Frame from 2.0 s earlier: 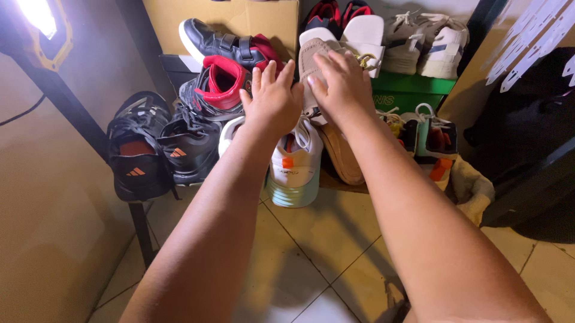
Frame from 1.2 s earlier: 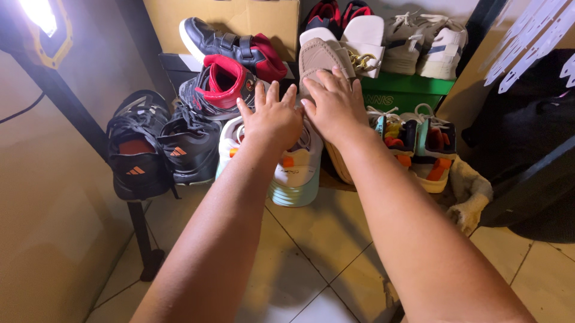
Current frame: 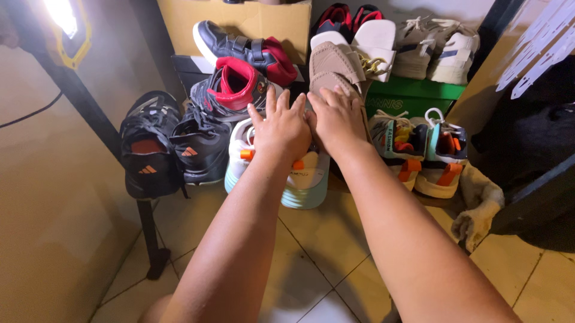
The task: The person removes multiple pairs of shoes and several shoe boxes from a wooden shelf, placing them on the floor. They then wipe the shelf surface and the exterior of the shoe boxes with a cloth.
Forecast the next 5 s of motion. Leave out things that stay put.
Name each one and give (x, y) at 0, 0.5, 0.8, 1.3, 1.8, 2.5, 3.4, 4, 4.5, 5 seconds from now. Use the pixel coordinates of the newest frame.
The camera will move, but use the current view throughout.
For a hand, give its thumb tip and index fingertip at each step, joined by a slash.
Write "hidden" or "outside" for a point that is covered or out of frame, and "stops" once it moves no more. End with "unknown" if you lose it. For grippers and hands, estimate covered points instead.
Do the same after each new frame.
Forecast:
gray and red high-top sneaker: (229, 91) (229, 91) (229, 91) (229, 91) (229, 91) (216, 84) (208, 57) hidden (172, 273) (176, 257)
gray and red high-top sneaker: (243, 51) (243, 51) (243, 51) (243, 51) (243, 51) (245, 45) (238, 18) (126, 176) (203, 252) (209, 242)
left hand: (305, 117)/(302, 95) (265, 108)/(267, 86) (209, 132)/(203, 112) (167, 161)/(169, 157) (163, 153)/(168, 147) (258, 90)/(256, 90) (244, 71)/(231, 57) (126, 180)/(126, 163) (204, 262)/(204, 250) (214, 260)/(216, 252)
right hand: (307, 116)/(310, 93) (270, 101)/(268, 74) (212, 127)/(210, 97) (194, 148)/(200, 131) (196, 129)/(198, 111) (293, 81)/(290, 70) (270, 42)/(278, 27) (180, 133)/(190, 109) (221, 226)/(228, 218) (231, 242)/(236, 227)

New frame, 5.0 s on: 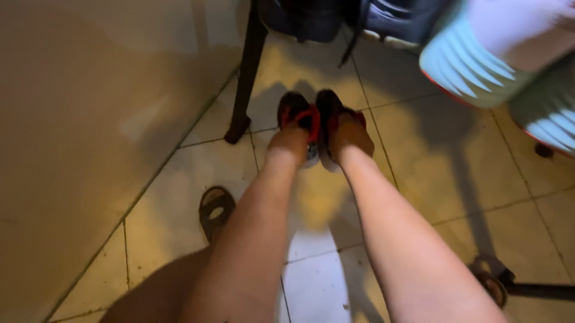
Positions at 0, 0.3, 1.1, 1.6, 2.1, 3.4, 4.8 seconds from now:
gray and red high-top sneaker: (297, 124) (305, 144) (303, 167) stops
gray and red high-top sneaker: (334, 124) (337, 149) (332, 170) stops
black Adidas sneaker: (301, 16) (301, 16) (301, 16) outside outside outside (281, 91)
black Adidas sneaker: (395, 20) (395, 20) (395, 20) outside outside outside (323, 113)
left hand: (301, 147)/(303, 140) (311, 168)/(309, 164) (328, 108)/(331, 78) outside outside unknown
right hand: (332, 136)/(340, 122) (335, 165)/(341, 153) (331, 107)/(335, 85) outside outside unknown

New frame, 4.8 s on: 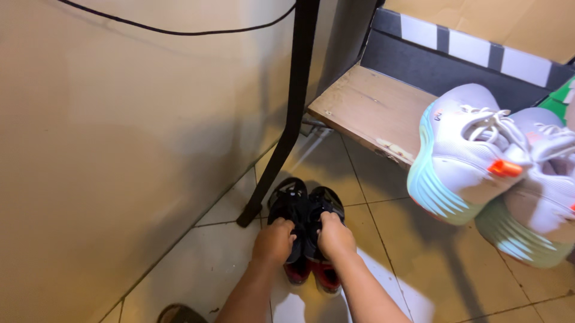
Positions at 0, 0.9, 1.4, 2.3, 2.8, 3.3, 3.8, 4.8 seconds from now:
white sneaker with mint sole: (465, 153) (465, 153) (465, 153) (435, 148) (419, 151) (434, 142) (250, 239) (210, 258)
white sneaker with mint sole: (535, 188) (535, 188) (535, 188) (521, 187) (524, 166) (568, 165) (343, 235) (240, 227)
left hand: (294, 236)/(291, 231) (302, 217)/(300, 201) (501, 175)/(516, 129) (461, 168)/(452, 137) (442, 149)/(427, 122) (448, 122)/(410, 69) (276, 209)/(250, 188) (237, 277)/(230, 276)
right hand: (321, 231)/(322, 220) (314, 215)/(317, 192) (545, 175)/(560, 139) (513, 180)/(535, 161) (546, 137)/(546, 126) outside (341, 222)/(348, 199) (266, 252)/(257, 242)

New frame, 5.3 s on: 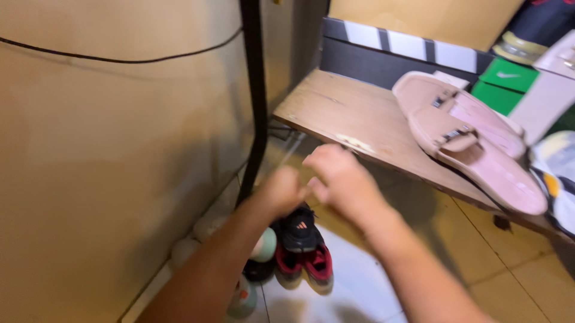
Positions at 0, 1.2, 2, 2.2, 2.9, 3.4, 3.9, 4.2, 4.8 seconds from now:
beige mule loafer: (474, 157) (418, 141) (373, 134) (374, 134) (360, 136) (300, 212) (356, 235) (347, 255) (361, 265)
beige mule loafer: (456, 108) (462, 119) (442, 114) (415, 96) (364, 123) (304, 203) (357, 225) (348, 247) (362, 259)
left hand: (310, 190)/(296, 191) (408, 169)/(394, 141) (374, 157)/(356, 137) (377, 155)/(358, 138) (361, 163)/(351, 148) (312, 240)/(308, 225) (357, 240)/(343, 227) (347, 238)/(336, 226) (364, 227)/(358, 212)
right hand: (314, 185)/(309, 164) (490, 133)/(497, 124) (469, 126)/(470, 136) (443, 117)/(437, 124) (373, 153)/(384, 135) (327, 228)/(323, 206) (368, 252)/(370, 235) (360, 273)/(361, 257) (349, 231)/(343, 232)

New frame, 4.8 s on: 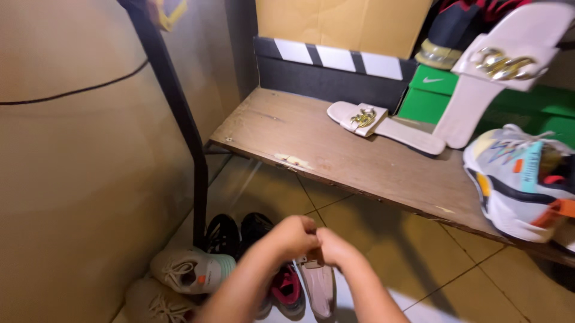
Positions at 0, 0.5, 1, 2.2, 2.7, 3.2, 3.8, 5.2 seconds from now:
white sandal with gold chain: (382, 127) (382, 127) (386, 122) hidden (491, 80) (511, 97) (296, 196) (331, 266)
white sandal with gold chain: (494, 74) (494, 74) (494, 74) (503, 52) (506, 50) (483, 72) (307, 186) (318, 266)
left hand: (317, 241)/(313, 225) (376, 176)/(368, 157) (388, 163)/(376, 148) (441, 120)/(442, 122) (448, 116)/(455, 120) (442, 153)/(436, 139) (329, 209)/(328, 208) (335, 228)/(327, 218)
right hand: (310, 245)/(305, 246) (397, 138)/(410, 110) (388, 158)/(410, 142) (450, 113)/(499, 104) (449, 109)/(498, 102) (443, 134)/(476, 121) (343, 262)/(351, 197) (323, 230)/(316, 232)

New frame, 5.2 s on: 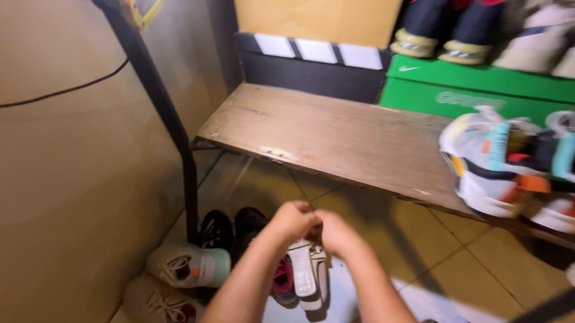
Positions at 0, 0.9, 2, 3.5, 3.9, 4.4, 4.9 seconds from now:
multicolor sneaker with orange heel tab: (492, 163) (486, 151) (444, 232) (343, 246) (372, 271) (372, 271) hidden
multicolor sneaker with orange heel tab: (553, 175) (552, 170) (506, 220) (369, 250) (403, 281) (403, 281) hidden
left hand: (318, 217)/(311, 208) (490, 178)/(484, 147) (412, 212)/(407, 180) (344, 285)/(346, 281) (349, 262)/(352, 241) (429, 132)/(424, 95) (439, 37)/outside
right hand: (307, 220)/(301, 222) (540, 174)/(531, 150) (466, 189)/(442, 163) (362, 285)/(358, 278) (357, 253)/(352, 240) (426, 124)/(441, 90) (456, 42)/outside

